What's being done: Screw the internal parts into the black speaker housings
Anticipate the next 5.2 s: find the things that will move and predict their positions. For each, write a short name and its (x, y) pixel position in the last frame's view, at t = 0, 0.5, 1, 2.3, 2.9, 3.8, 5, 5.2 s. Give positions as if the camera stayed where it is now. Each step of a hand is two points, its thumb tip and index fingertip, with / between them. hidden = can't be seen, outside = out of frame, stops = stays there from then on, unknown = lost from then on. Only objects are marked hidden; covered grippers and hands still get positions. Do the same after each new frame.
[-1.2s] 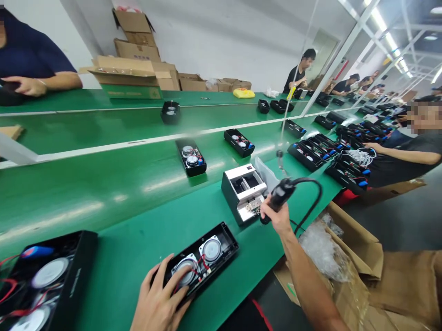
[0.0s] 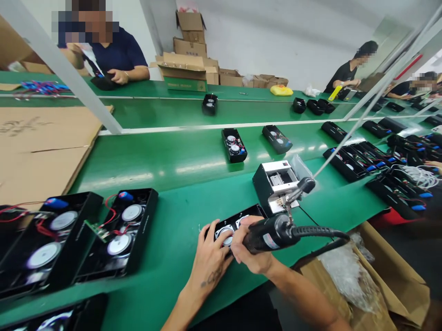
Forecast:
black electric screwdriver: (269, 234) (256, 249) hidden (300, 221) (296, 226) (335, 229) (305, 198) (305, 198)
black speaker housing: (235, 230) (236, 230) (238, 233) (240, 231) (238, 232) (236, 239) (200, 148) (200, 148)
black speaker housing: (123, 234) (123, 234) (123, 234) (123, 234) (123, 234) (123, 234) (124, 232) (163, 235)
left hand: (230, 247)/(234, 242) (228, 247)/(236, 241) (224, 250)/(225, 251) (243, 245)/(243, 241) (244, 245)/(243, 242) (219, 232)/(217, 220) (127, 272)/(129, 248) unknown
right hand: (232, 247)/(240, 224) (224, 254)/(227, 243) unknown

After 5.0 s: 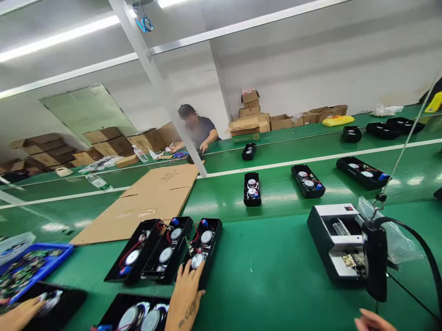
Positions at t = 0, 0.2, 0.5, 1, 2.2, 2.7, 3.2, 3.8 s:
black speaker housing: (203, 248) (226, 260) (264, 280) (280, 287) (283, 293) (286, 276) stops

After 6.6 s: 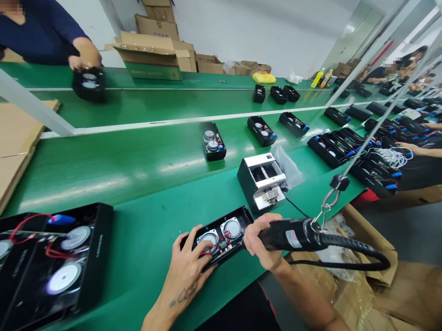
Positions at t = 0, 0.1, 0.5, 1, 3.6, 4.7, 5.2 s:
black electric screwdriver: hidden hidden hidden (320, 211) (295, 193) (285, 193) (285, 193)
black speaker housing: (220, 239) (219, 239) (219, 239) (221, 238) (185, 234) (164, 149) (164, 149)
black speaker housing: (69, 259) (69, 259) (69, 259) (69, 259) (69, 259) (112, 254) (207, 249)
left hand: (214, 259)/(211, 261) (215, 259)/(212, 261) (217, 261)/(211, 262) (215, 254)/(213, 260) (164, 273)/(175, 265) (144, 269)/(149, 255) (171, 288)/(177, 285)

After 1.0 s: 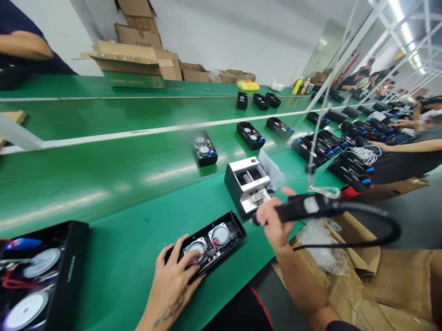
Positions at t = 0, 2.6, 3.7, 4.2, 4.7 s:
black electric screwdriver: (297, 209) (280, 194) (271, 194) stops
black speaker housing: (207, 246) (170, 245) (145, 160) stops
black speaker housing: (36, 283) (36, 283) (93, 273) (195, 257) (201, 256)
left hand: (203, 263)/(202, 269) (149, 290)/(161, 280) (126, 289)/(131, 272) (155, 304)/(160, 299) (169, 297)/(169, 288)
right hand: (261, 206)/(271, 196) (264, 208)/(283, 193) unknown

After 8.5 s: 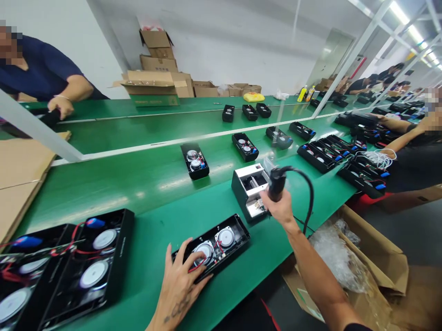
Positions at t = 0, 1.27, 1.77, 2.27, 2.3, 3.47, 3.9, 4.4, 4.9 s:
black electric screwdriver: (276, 186) (315, 173) (298, 200) (280, 198) (279, 198) (264, 226) (293, 200) (314, 181) (280, 194)
right hand: (259, 193)/(267, 196) (304, 159)/(312, 160) (278, 196)/(285, 196) unknown

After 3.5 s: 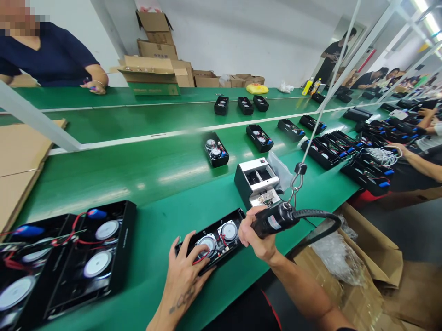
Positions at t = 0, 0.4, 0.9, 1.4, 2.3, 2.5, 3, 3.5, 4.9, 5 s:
black electric screwdriver: (272, 221) (303, 196) (322, 176) (285, 189) (285, 223) (281, 226) (270, 252) (299, 180) (268, 240) (278, 237)
black speaker housing: (215, 240) (215, 240) (215, 239) (218, 242) (222, 244) (222, 243) (221, 243) (225, 243) (223, 246) (223, 246)
left hand: (208, 259)/(211, 260) (207, 258)/(211, 260) (207, 256)/(210, 261) (206, 262)/(210, 263) (214, 263)/(217, 266) (215, 263)/(217, 266) (213, 262)/(216, 265) (219, 261)/(221, 265) (226, 270)/(223, 265) (224, 273)/(221, 265)
right hand: (242, 225)/(250, 216) (285, 190)/(288, 185) (298, 169)/(305, 168) (267, 194)/(274, 191) (258, 226)/(263, 217) (254, 229)/(261, 222) (234, 254)/(244, 248) (276, 177)/(284, 178) (237, 251)/(244, 240) (249, 245)/(254, 236)

